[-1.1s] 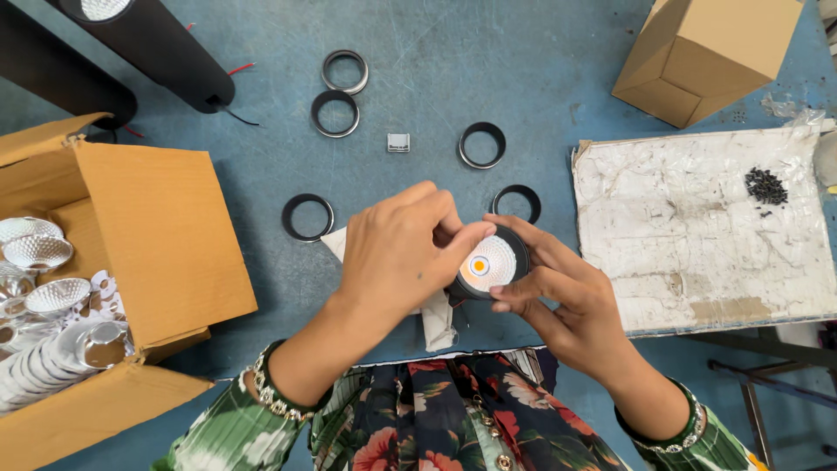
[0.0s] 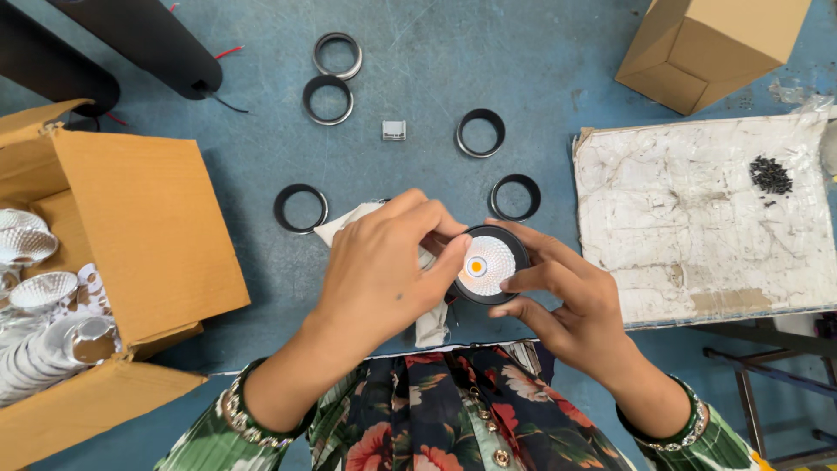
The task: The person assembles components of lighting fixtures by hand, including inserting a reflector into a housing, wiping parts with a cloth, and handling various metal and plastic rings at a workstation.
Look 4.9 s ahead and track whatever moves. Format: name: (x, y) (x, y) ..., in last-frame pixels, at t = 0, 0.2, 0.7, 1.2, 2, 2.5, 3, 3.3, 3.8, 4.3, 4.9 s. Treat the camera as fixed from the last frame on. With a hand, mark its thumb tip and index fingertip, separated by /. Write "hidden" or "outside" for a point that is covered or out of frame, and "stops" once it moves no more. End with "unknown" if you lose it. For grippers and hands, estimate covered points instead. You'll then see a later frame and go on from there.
black cylindrical light housing with reflector: (481, 267) (486, 266) (486, 269) (482, 267) (479, 270) (441, 244) (218, 57) (230, 22) (230, 43) stops
white wiping cloth: (373, 242) (373, 242) (373, 242) (373, 242) (373, 242) (373, 242) (373, 242) (373, 242) (241, 263) (229, 264) (238, 426)
black ring with silver rim: (301, 209) (301, 209) (301, 209) (301, 209) (301, 209) (301, 209) hidden hidden hidden hidden (281, 252)
left hand: (468, 247)/(452, 241) (484, 233)/(452, 238) (476, 241)/(453, 247) (468, 247)/(454, 243) (482, 250)/(460, 235) (474, 276)/(429, 181) (262, 44)/(166, 5) (285, 25)/outside (319, 218)/(274, 170) (300, 208)/(293, 195) (297, 287)/(310, 270)
right hand: (496, 305)/(512, 285) (503, 299)/(504, 293) (507, 298)/(514, 295) (492, 311)/(516, 277) (486, 319)/(520, 276) (538, 369)/(534, 356) (513, 384)/(514, 379) (507, 375)/(502, 361) (513, 375)/(507, 369) (503, 307)/(501, 299) (500, 319)/(504, 313)

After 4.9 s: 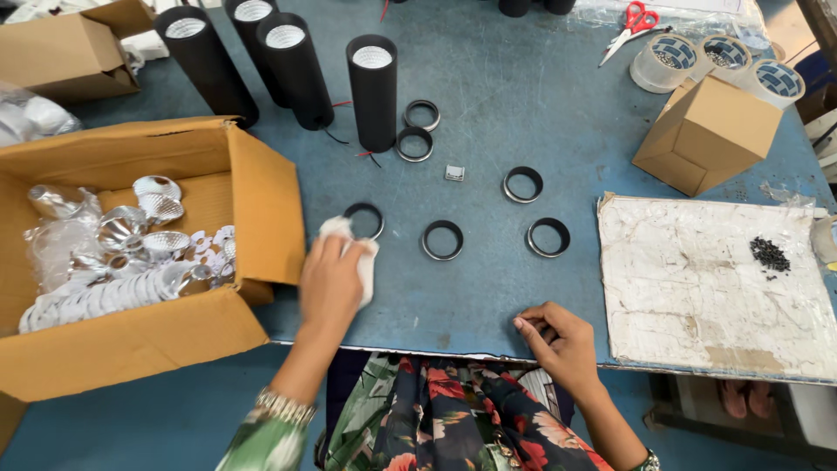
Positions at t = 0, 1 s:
white wiping cloth: (353, 256) (366, 271)
black ring with silver rim: (362, 221) (383, 156)
left hand: (361, 260)/(374, 247) (396, 309)/(392, 283)
right hand: (519, 324)/(522, 320) (525, 307)/(529, 306)

